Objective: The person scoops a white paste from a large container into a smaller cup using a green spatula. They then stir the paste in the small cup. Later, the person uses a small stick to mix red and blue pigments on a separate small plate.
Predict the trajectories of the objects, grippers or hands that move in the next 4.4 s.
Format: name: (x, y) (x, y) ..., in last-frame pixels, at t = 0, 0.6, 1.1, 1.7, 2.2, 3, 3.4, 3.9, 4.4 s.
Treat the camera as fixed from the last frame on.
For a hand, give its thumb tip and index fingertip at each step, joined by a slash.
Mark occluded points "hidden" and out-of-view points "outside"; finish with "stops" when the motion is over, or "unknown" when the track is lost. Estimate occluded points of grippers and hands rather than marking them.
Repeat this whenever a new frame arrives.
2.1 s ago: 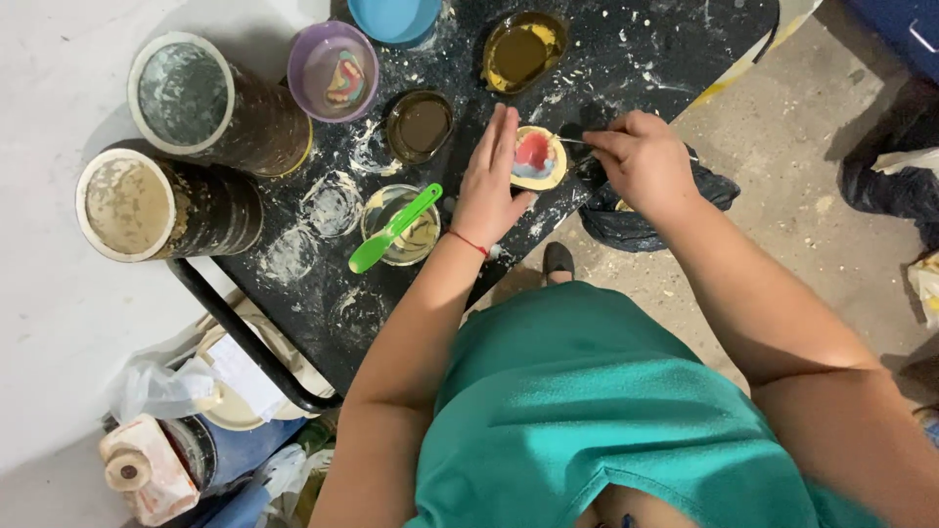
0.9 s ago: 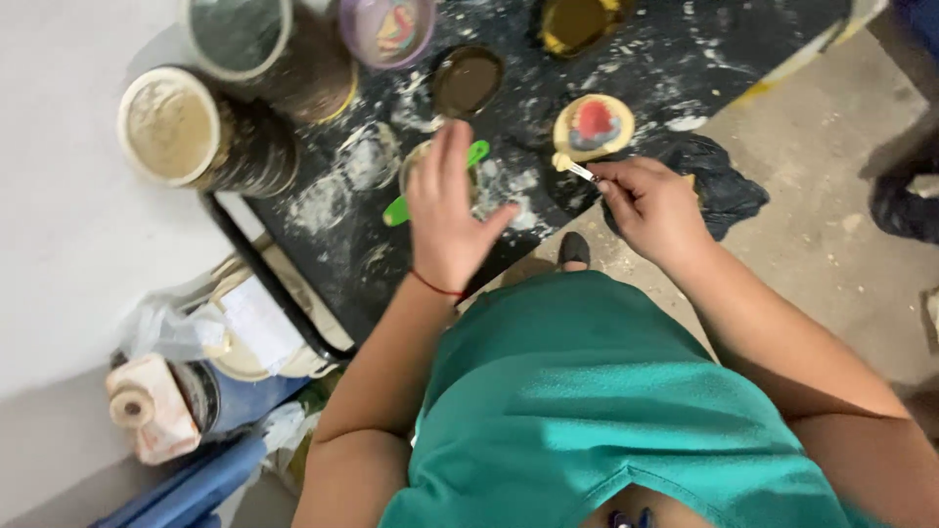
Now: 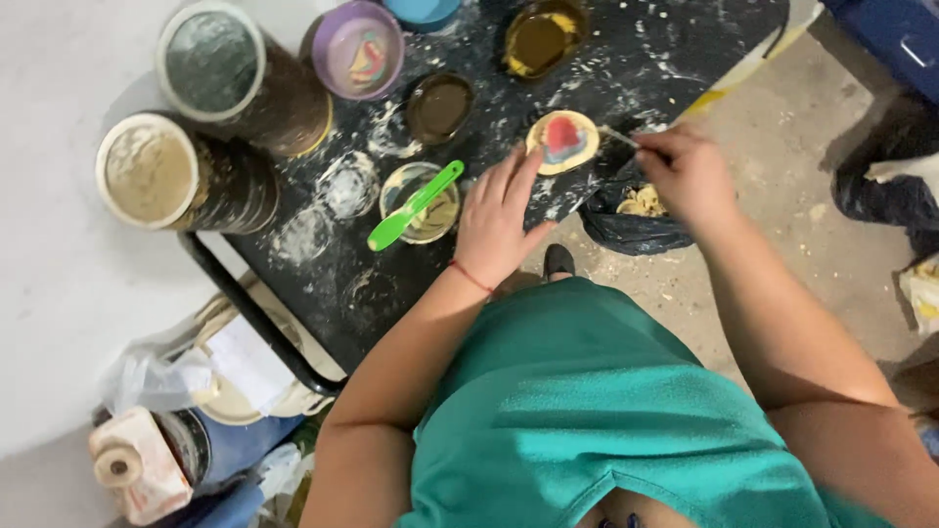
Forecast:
thin metal dental spatula: (625, 139) (614, 145) (612, 168) (554, 203) (581, 165) (630, 100) (571, 77) (592, 124) (607, 147)
left hand: (553, 223)/(537, 146) (557, 184)/(527, 109) (575, 185)/(536, 112) (499, 220)/(440, 137) (461, 217)/(411, 148) (588, 204)/(524, 111) (583, 248)/(514, 161) (550, 183)/(535, 100) (555, 187)/(540, 93)
right hand: (639, 160)/(636, 143) (633, 159)/(627, 142) (620, 183)/(616, 171) (571, 211)/(559, 204) (491, 220)/(490, 222) (627, 106)/(622, 131) (579, 88)/(567, 101) (608, 127)/(592, 113) (623, 151)/(617, 143)

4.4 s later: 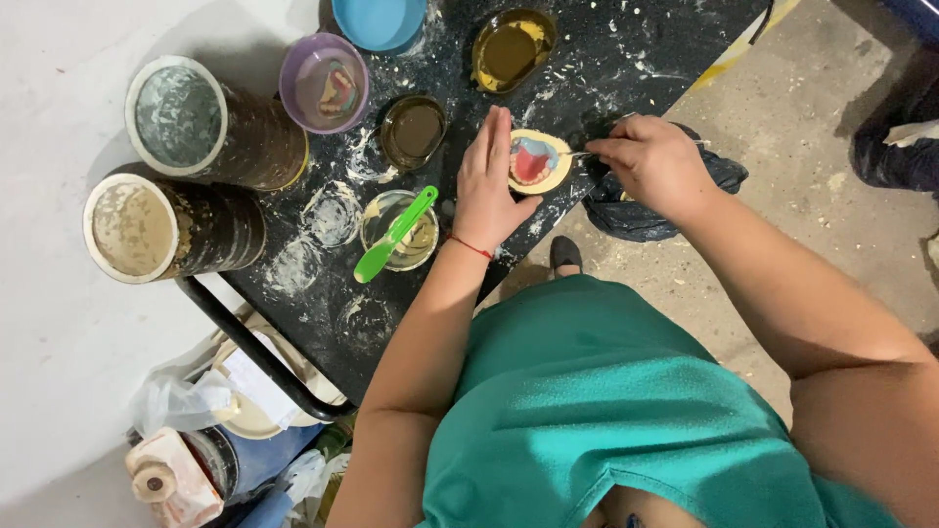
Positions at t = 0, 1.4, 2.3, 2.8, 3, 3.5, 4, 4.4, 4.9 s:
thin metal dental spatula: (584, 153) (453, 235) (607, 125) (595, 127) (583, 130) (573, 133) (583, 123) (570, 135) (570, 135)
left hand: (533, 198)/(504, 109) (437, 249)/(369, 190) (524, 199)/(484, 129) (524, 209)/(523, 166) (518, 208)/(524, 168) (516, 207)/(527, 169) (516, 206)/(506, 156) (526, 212)/(528, 167) (525, 211)/(529, 167)
right hand: (602, 156)/(594, 148) (499, 248)/(471, 233) (603, 118)/(599, 146) (566, 144)/(568, 132) (557, 152)/(555, 130) (553, 150)/(549, 131) (559, 142)/(556, 118) (549, 150)/(549, 130) (554, 153)/(553, 132)

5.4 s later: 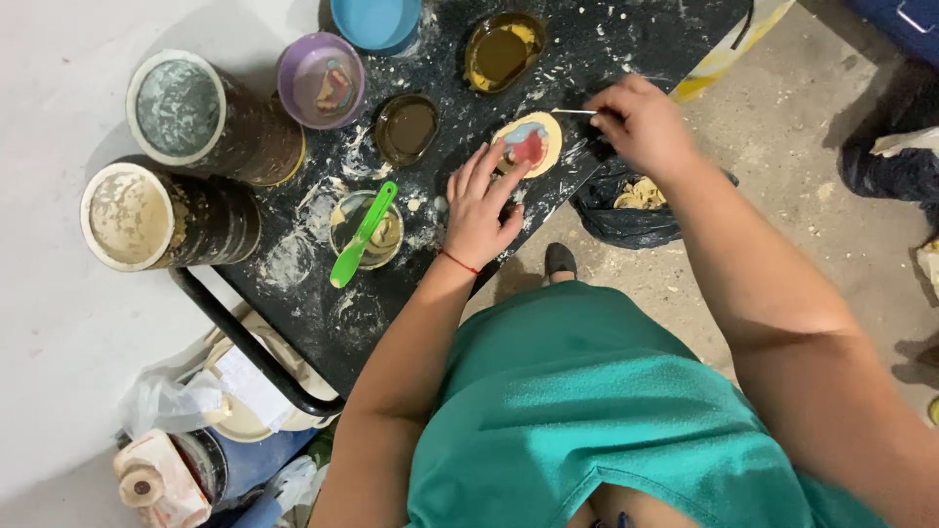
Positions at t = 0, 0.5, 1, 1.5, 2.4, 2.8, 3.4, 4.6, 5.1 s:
thin metal dental spatula: (587, 111) (577, 132) (573, 154) (543, 196) (388, 253) (493, 193) (575, 105) (585, 126) (583, 123)
left hand: (514, 206)/(526, 163) (512, 205)/(530, 163) (516, 204)/(531, 164) (512, 246)/(519, 202) (394, 258)/(324, 203) (441, 279)/(381, 240) (488, 180)/(457, 154) (519, 255)/(523, 225) (526, 250)/(528, 223)
right hand: (596, 119)/(589, 105) (592, 135)/(581, 122) (587, 161)/(583, 150) (556, 200)/(546, 191) (413, 245)/(417, 242) (507, 195)/(502, 183) (586, 105)/(578, 110) (588, 125)/(588, 121) (589, 119)/(588, 115)

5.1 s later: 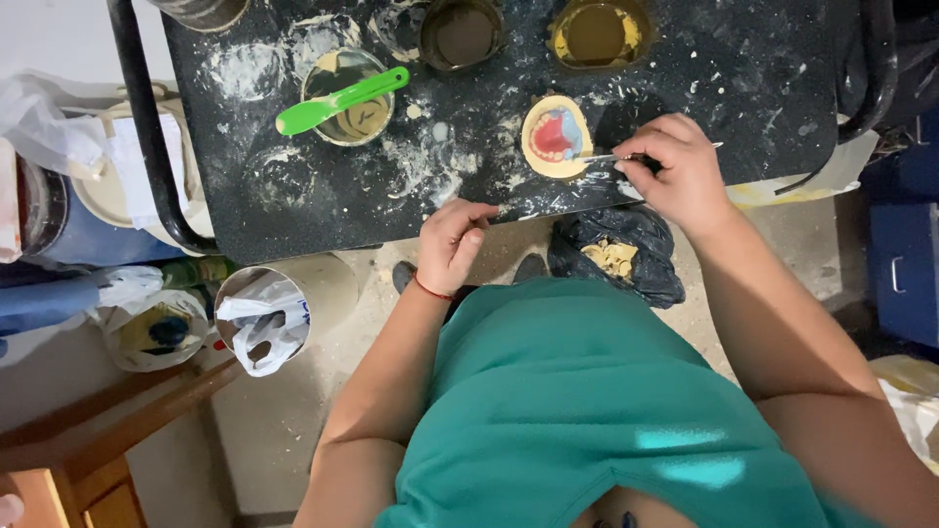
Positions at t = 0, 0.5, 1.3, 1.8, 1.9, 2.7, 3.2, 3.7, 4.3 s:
thin metal dental spatula: (612, 157) (608, 158) (631, 128) (614, 143) (593, 158) (582, 173) (582, 176) (595, 163) (628, 103)
left hand: (478, 232)/(500, 209) (482, 233)/(499, 210) (484, 225)/(500, 214) (480, 173)/(476, 111) (463, 155)/(470, 95) (454, 220)/(484, 193) (464, 223)/(490, 199) (466, 224)/(489, 202) (471, 195)/(492, 180)
right hand: (619, 158)/(621, 153) (614, 163)/(616, 156) (634, 133)/(634, 119) (619, 143)/(605, 149) (604, 164)/(590, 171) (591, 180)/(589, 172) (594, 178)/(591, 175) (609, 166)/(607, 163) (636, 112)/(629, 119)

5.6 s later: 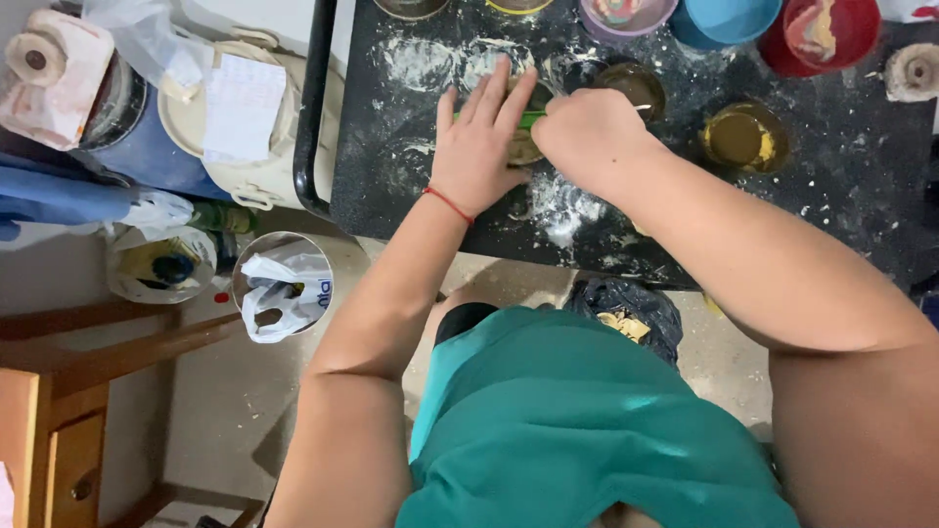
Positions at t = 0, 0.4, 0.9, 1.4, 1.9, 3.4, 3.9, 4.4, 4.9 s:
thin metal dental spatula: hidden (543, 155) (688, 186) (612, 173) (540, 162) (708, 234) (711, 232) (719, 223) (729, 196)
left hand: (524, 177)/(531, 74) (519, 174)/(522, 67) (567, 222)/(564, 179) (519, 181)/(528, 76) (520, 173)/(519, 73) (575, 254)/(576, 245) (578, 256)/(579, 246) (576, 256)/(577, 245) (610, 227)/(602, 207)
right hand: (581, 146)/(567, 151) (562, 150)/(560, 151) (708, 193)/(698, 183) (565, 148)/(567, 148) (552, 157)/(551, 161) (714, 240)/(720, 234) (718, 236)/(725, 230) (729, 227)/(737, 221) (738, 209)/(722, 209)

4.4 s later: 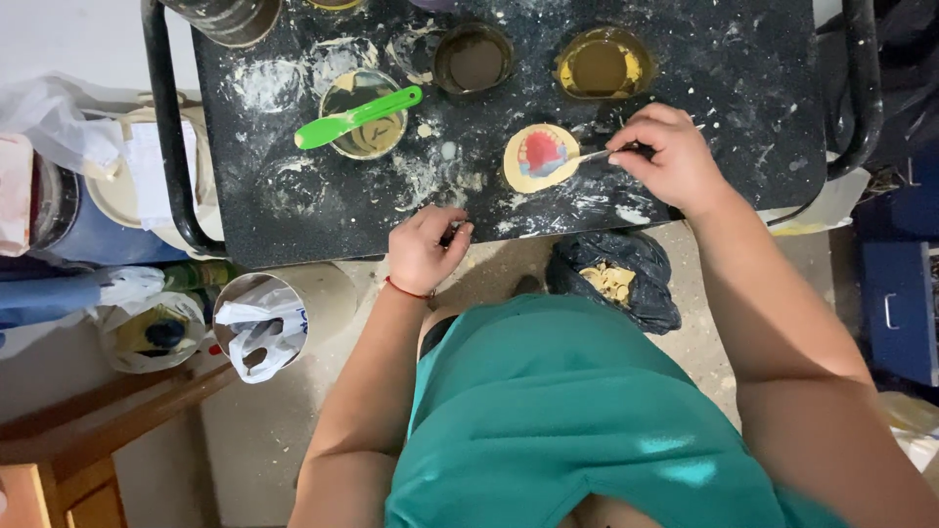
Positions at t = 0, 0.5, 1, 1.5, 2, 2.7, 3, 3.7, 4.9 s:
thin metal dental spatula: (600, 154) (598, 123) (592, 184) (586, 180) (605, 148) (449, 144) (385, 142) (578, 189) (583, 186)
left hand: (469, 226)/(465, 215) (477, 189)/(476, 171) (447, 151)/(472, 130) (435, 216)/(466, 205) (414, 229)/(442, 221) (379, 153)/(324, 62) (382, 164)/(320, 66) (466, 228)/(464, 212) (469, 234)/(468, 224)
right hand: (611, 155)/(615, 147) (610, 134)/(598, 138) (605, 191)/(597, 192) (598, 186)/(593, 182) (616, 150)/(609, 147) (420, 116)/(417, 124) (390, 132)/(402, 137) (589, 194)/(588, 186) (594, 190)/(594, 184)

